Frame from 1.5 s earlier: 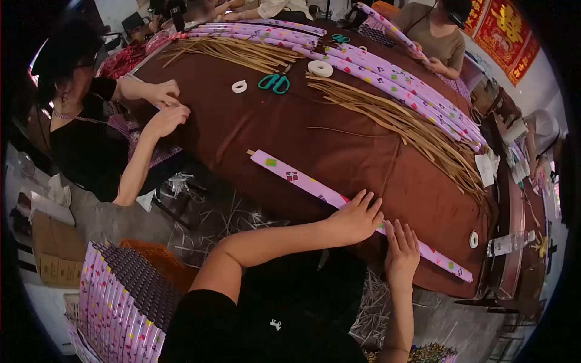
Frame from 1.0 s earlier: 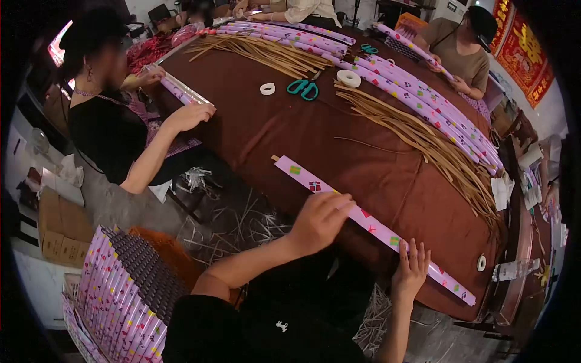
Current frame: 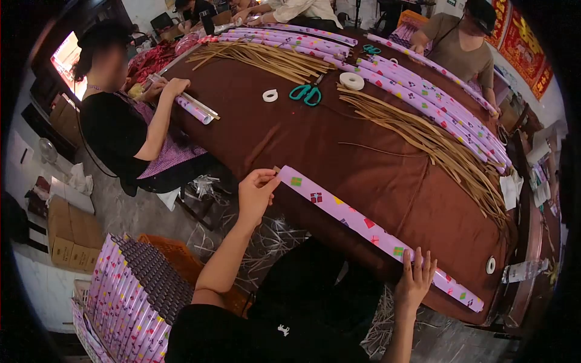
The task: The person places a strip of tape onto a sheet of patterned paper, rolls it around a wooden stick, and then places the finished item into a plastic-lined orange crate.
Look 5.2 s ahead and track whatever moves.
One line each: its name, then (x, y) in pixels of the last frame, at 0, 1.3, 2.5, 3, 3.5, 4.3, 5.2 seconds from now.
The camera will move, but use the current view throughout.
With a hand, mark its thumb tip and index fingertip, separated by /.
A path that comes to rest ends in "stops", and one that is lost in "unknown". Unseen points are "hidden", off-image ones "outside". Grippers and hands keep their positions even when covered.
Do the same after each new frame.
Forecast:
purple patterned paper roll with wooden stick inside: (381, 238) (381, 238) (382, 238) (392, 242) stops
left hand: (278, 177)/(276, 173) (277, 176)/(277, 176) (277, 171)/(276, 179) (314, 189)/(308, 170) (382, 247)/(400, 231) stops

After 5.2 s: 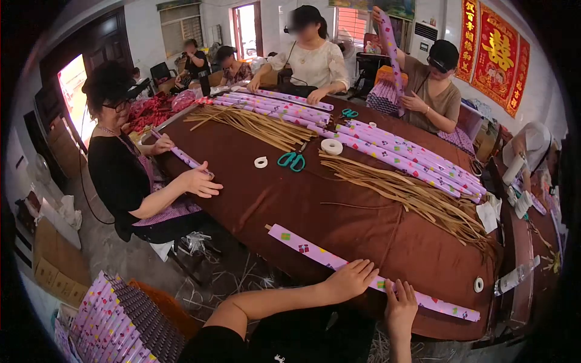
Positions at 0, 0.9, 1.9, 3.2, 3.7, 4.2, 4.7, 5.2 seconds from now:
purple patterned paper roll with wooden stick inside: (376, 282) (373, 283) (374, 281) (403, 292) (404, 292) (404, 293) (404, 293) (402, 286)
left hand: (363, 285)/(375, 269) (329, 266)/(333, 272) (329, 278)/(335, 275) (369, 281)/(386, 272) (370, 282)/(385, 271) (371, 286)/(386, 270) (385, 279)/(391, 262) (390, 276)/(391, 256)
right hand: (392, 296)/(389, 281) (390, 301)/(388, 283) (391, 297)/(389, 279) (383, 297)/(392, 281) (392, 282)/(400, 273) (392, 282)/(405, 269) (394, 282)/(405, 269) (395, 276)/(408, 263)

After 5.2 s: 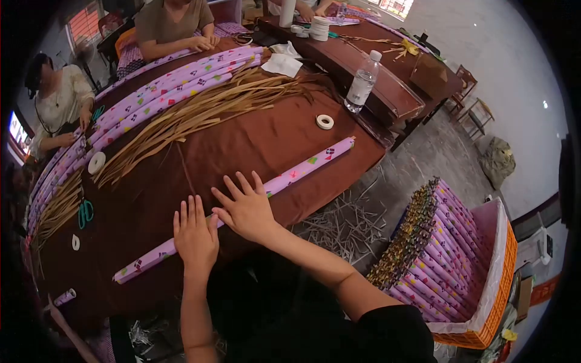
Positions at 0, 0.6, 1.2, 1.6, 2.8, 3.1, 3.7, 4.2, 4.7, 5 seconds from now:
purple patterned paper roll with wooden stick inside: (234, 209) (235, 207) (237, 208) (233, 208) (199, 229) (206, 225) (214, 221) (220, 217) (228, 208) (237, 203)
left hand: (212, 216)/(196, 199) (213, 216)/(193, 196) (213, 217)/(193, 197) (213, 217)/(193, 196) (110, 275)/(90, 271) (182, 240)/(156, 222) (231, 232)/(198, 213) (136, 278)/(114, 278) (168, 238)/(145, 224) (167, 238)/(147, 222)
right hand: (217, 210)/(215, 188) (274, 182)/(276, 156) (351, 140)/(354, 126) (323, 145)/(338, 124) (307, 154)/(307, 141) (307, 155)/(308, 141) (304, 156)/(305, 142) (303, 156)/(304, 142) (238, 181)/(247, 146) (210, 249)/(205, 212)

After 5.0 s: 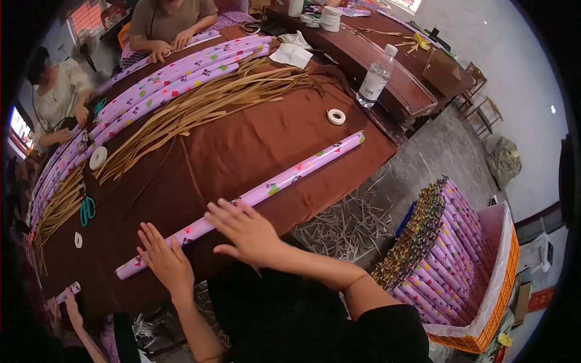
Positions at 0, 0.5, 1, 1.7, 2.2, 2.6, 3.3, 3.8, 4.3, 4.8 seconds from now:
purple patterned paper roll with wooden stick inside: (243, 201) (250, 200) (240, 243) (280, 170) (284, 178) (291, 171) (444, 250) (468, 237) hidden hidden
left hand: (170, 239)/(149, 223) (180, 244)/(151, 226) (185, 264)/(170, 248) (287, 188)/(286, 155) (282, 159)/(264, 139) (285, 162)/(269, 135) (293, 172)/(301, 175) (298, 179)/(302, 182) (287, 272)/(290, 263) (187, 342)/(184, 345)
right hand: (216, 251)/(210, 213) (349, 151)/(368, 120) (356, 215)/(356, 200) (331, 261)/(337, 249) (329, 270)/(332, 261) (333, 270)/(337, 263) (432, 237)/(425, 237) (464, 221)/(465, 231) (332, 228)/(330, 216) (229, 268)/(236, 275)

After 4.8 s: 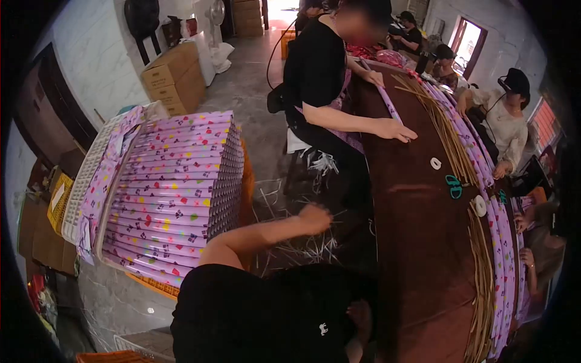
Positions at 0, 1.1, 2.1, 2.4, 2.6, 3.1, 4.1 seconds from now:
purple patterned paper roll with loose edge: hidden (200, 160) (465, 294) outside outside (421, 354) (420, 357)
left hand: (327, 228)/(323, 222) (258, 154)/(256, 150) (339, 287)/(345, 285) (339, 274)/(348, 274) (338, 270)/(342, 275) (417, 313)/(432, 313) (412, 291)/(428, 289)
right hand: (362, 299)/(353, 301) (370, 304)/(363, 305) (427, 318)/(429, 310) (404, 358)/(414, 356) outside (418, 345)/(422, 348) outside

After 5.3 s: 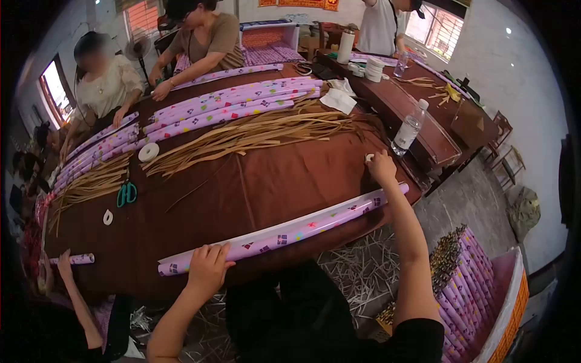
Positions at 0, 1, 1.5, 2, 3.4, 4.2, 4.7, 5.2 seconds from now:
purple patterned paper roll with loose edge: (287, 234) (256, 242) (257, 244) (257, 244) (248, 245) (250, 244) (251, 244) (260, 241)
small white tape roll: (371, 160) (218, 232) (210, 252) (204, 256) (217, 249) stops
left hand: (233, 264)/(229, 244) (235, 265)/(222, 245) (206, 263)/(201, 259) (182, 271)/(168, 266) (162, 256)/(149, 249) (163, 255)/(153, 248) (163, 255)/(155, 246) (210, 262)/(207, 251)
right hand: (367, 161)/(375, 158) (216, 216)/(224, 230) (218, 257)/(220, 252) (218, 267)/(214, 260) (216, 255)/(212, 251) (213, 252)/(219, 248) stops

